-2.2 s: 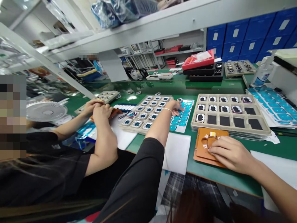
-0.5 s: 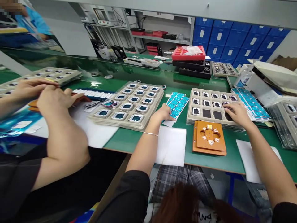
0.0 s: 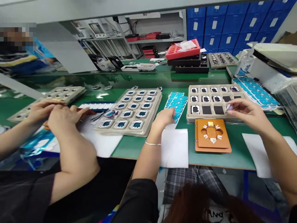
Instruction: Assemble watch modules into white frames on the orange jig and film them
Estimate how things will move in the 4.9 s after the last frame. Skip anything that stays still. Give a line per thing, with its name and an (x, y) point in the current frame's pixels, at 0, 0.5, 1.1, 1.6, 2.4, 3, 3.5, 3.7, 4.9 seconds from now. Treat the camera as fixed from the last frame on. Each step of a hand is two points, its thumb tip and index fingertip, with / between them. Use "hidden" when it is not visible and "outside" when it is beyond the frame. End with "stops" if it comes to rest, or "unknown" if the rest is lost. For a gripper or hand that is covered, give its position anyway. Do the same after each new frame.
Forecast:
white watch frame: (229, 108) (224, 123) (223, 123) (215, 125) (215, 127) (218, 125) (192, 109) (188, 104) (175, 86)
blue film sticker: hidden (209, 128) (212, 131) (212, 131) (212, 131) (214, 131) (191, 110) hidden hidden
sheet of blue stickers: (173, 111) (176, 113) (176, 113) (176, 113) (176, 113) (176, 113) (176, 113) (176, 113) (173, 120)
left hand: (173, 121)/(174, 115) (206, 130)/(210, 132) (214, 143)/(212, 139) (211, 138)/(208, 126) (215, 139)/(211, 125) (216, 143)/(221, 121) (196, 120)/(196, 103) (176, 112)/(177, 98) (178, 122)/(174, 116)
right hand: (228, 112)/(227, 106) (223, 133)/(221, 131) (224, 131)/(222, 128) (217, 135)/(214, 133) (214, 137)/(213, 129) (219, 143)/(220, 141) (217, 132)/(223, 128) (216, 132)/(221, 130) (216, 151)/(216, 146)

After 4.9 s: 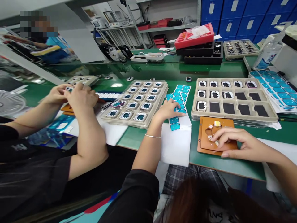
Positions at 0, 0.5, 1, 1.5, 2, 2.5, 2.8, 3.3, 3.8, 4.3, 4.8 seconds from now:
white watch frame: (201, 106) (201, 106) (201, 105) (223, 106) (230, 123) (227, 127) (224, 129) (225, 124) (223, 119) (218, 129) (217, 130)
blue film sticker: hidden hidden (172, 95) (193, 113) (219, 136) (218, 133) stops
left hand: (182, 117)/(179, 110) (185, 117)/(180, 112) (177, 93)/(180, 90) (214, 131)/(222, 135) (209, 132)/(220, 138) (214, 148)/(218, 140) (216, 138)/(217, 130) (216, 136)/(217, 129) (213, 126)/(212, 129) (218, 141)/(215, 123) (217, 141)/(214, 127)
right hand: (221, 157)/(221, 151) (226, 137)/(225, 134) (202, 112)/(199, 108) (228, 107)/(224, 100) (230, 131)/(233, 132) (233, 135)/(232, 131) (232, 135)/(226, 131) (226, 130)/(226, 122) (227, 128)/(227, 123) (223, 139)/(223, 136) (221, 139)/(221, 138)

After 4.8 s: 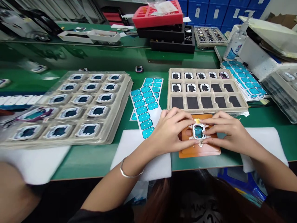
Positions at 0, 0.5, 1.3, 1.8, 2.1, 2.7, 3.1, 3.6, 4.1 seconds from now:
white watch frame: (199, 131) (205, 135) (190, 124) (170, 88) (162, 73) (146, 45) (146, 45) (147, 52) (148, 57)
blue film sticker: (199, 132) (203, 134) (191, 125) hidden hidden hidden hidden hidden hidden
sheet of blue stickers: (145, 111) (145, 111) (145, 111) (149, 118) (151, 118) (151, 107) stops
left hand: (199, 142)/(195, 126) (206, 156)/(210, 123) (199, 140)/(189, 120) (157, 109)/(155, 101) (155, 114)/(151, 113) (156, 121)/(151, 112) (155, 123)/(150, 117) (156, 55)/(153, 49) (150, 70)/(149, 65)
right hand: (203, 140)/(203, 137) (203, 145)/(210, 128) (210, 133)/(213, 128) (210, 142)/(210, 138) (210, 142)/(205, 131) (209, 147)/(205, 143) (214, 141)/(214, 142) unknown

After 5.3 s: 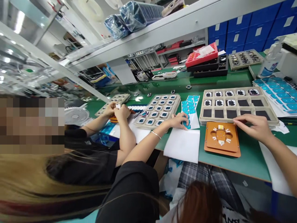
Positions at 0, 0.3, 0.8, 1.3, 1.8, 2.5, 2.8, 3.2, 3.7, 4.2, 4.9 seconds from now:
white watch frame: (231, 103) (231, 103) (231, 103) (231, 103) (231, 103) (231, 102) (233, 109) (228, 129) (228, 129) (230, 130) (221, 132)
left hand: (188, 131)/(187, 126) (189, 131)/(188, 125) (190, 131)/(188, 125) (188, 128)/(185, 125) (190, 129)/(185, 125) (190, 128)/(186, 125) (196, 125)/(197, 123) (215, 131)/(219, 135) (211, 134)/(221, 134) (212, 135)/(219, 137) (217, 139)/(219, 128)
right hand: (236, 121)/(234, 123) (235, 122)/(234, 124) (234, 124)/(232, 125) (233, 124)/(231, 126) (235, 121)/(233, 122) (225, 108)/(228, 107) (230, 111)/(228, 111) (228, 135)/(229, 135) (233, 134)/(232, 133) (234, 135)/(230, 133) (226, 139)/(224, 137)

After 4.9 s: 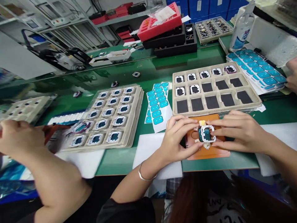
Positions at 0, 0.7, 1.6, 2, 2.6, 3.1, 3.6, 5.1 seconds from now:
white watch frame: (207, 134) (203, 134) (184, 150) (171, 144) hidden hidden hidden (150, 80)
blue film sticker: (204, 134) (204, 134) (193, 143) (176, 141) hidden hidden hidden hidden
left hand: (202, 144)/(203, 128) (206, 145)/(205, 125) (194, 138)/(196, 139) (181, 136)/(178, 131) (156, 121)/(165, 107) (160, 130)/(163, 127) (166, 110)/(164, 111) (159, 112)/(158, 104)
right hand: (214, 141)/(211, 137) (210, 141)/(210, 137) (209, 144)/(204, 138) (207, 145)/(200, 142) (208, 148)/(201, 148) (209, 148)/(205, 152) (209, 148)/(205, 152) (205, 101)/(201, 97)

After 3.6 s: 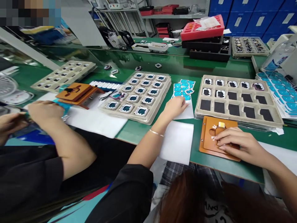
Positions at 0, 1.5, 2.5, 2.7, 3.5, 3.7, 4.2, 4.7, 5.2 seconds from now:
white watch frame: (220, 94) (220, 94) (231, 128) (232, 128) (233, 128) (233, 128) (233, 128) (222, 134) (222, 134)
left hand: (187, 105)/(184, 105) (182, 104)/(184, 97) (218, 145)/(223, 139) (216, 149)/(222, 139) (215, 159)/(225, 142) (216, 156)/(221, 141) (216, 154)/(224, 140) (220, 145)/(220, 127) (222, 144)/(222, 127)
right hand: (223, 146)/(218, 149) (228, 107)/(224, 103) (237, 132)/(232, 128) (235, 136)/(232, 136) (237, 136)/(232, 131) (238, 135)/(233, 131) (237, 136)/(233, 132) (224, 142)/(222, 137) (223, 142)/(224, 136)

